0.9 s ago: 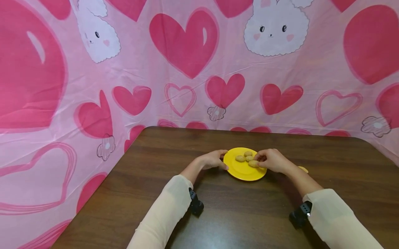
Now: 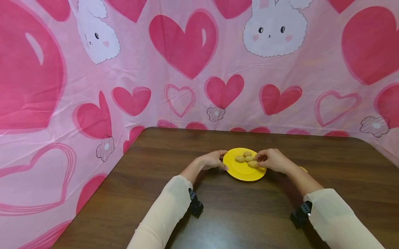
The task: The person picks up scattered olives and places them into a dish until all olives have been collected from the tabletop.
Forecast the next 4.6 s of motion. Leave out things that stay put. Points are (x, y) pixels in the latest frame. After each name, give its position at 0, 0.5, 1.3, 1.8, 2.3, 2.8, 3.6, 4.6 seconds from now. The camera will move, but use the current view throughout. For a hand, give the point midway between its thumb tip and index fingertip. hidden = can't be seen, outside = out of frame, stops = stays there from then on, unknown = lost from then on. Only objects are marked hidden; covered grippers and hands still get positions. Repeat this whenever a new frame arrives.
yellow-green olive: hidden hidden (271, 164) (271, 164) (271, 164) (270, 164) (269, 158) (259, 157)
right hand: (256, 164) (262, 160) (271, 160) (271, 164) (271, 166) (272, 166) (271, 160) (261, 159)

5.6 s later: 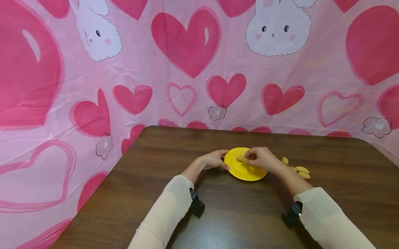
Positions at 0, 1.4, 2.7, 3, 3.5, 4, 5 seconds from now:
right hand: (247, 162) (242, 164) (267, 152) (276, 152) (284, 155) (286, 161) (286, 160)

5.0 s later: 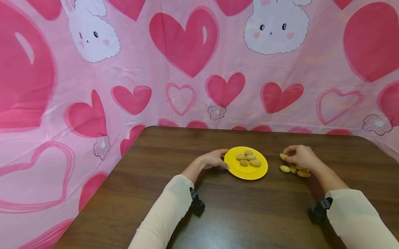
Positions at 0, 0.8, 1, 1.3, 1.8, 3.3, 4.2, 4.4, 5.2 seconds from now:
yellow-green olive: (283, 156) (279, 154) (277, 154) (272, 155) (264, 157) (250, 167) stops
right hand: (286, 158) (282, 156) (280, 156) (274, 156) (266, 158) (252, 169) (251, 171) (251, 172) (253, 169)

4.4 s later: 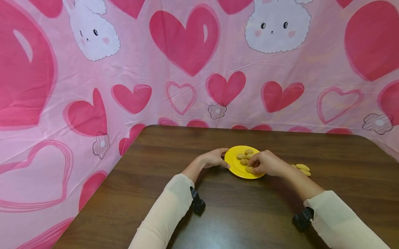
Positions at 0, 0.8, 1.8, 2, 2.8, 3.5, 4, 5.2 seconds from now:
yellow-green olive: (302, 167) (302, 167) (302, 167) (302, 167) (302, 167) (301, 167) (301, 167) (296, 159)
right hand: (251, 171) (253, 168) (272, 158) (278, 158) (299, 162) (305, 168) (306, 169) (299, 161)

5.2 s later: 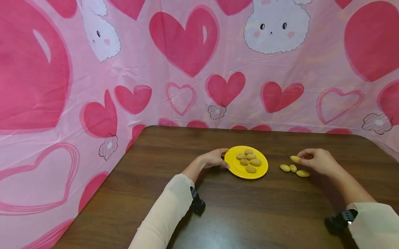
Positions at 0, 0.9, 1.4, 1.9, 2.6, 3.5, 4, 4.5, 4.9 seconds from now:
yellow-green olive: (296, 159) (275, 160) (268, 163) (261, 165) (258, 166) stops
right hand: (299, 161) (279, 162) (271, 164) (265, 166) (261, 167) (266, 164) (275, 161) (287, 162) (296, 165)

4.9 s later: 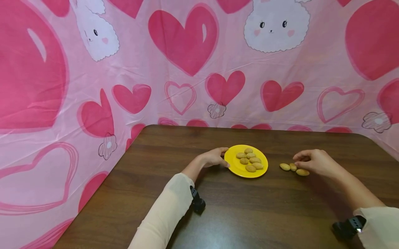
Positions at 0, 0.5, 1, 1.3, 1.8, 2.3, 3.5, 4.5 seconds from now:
yellow-green olive: (302, 172) (302, 172) (302, 172) (301, 172) (299, 170) (296, 164) (265, 155) (241, 162)
right hand: (296, 164) (304, 170) (306, 174) (306, 175) (304, 173) (300, 166) (268, 158) (244, 164)

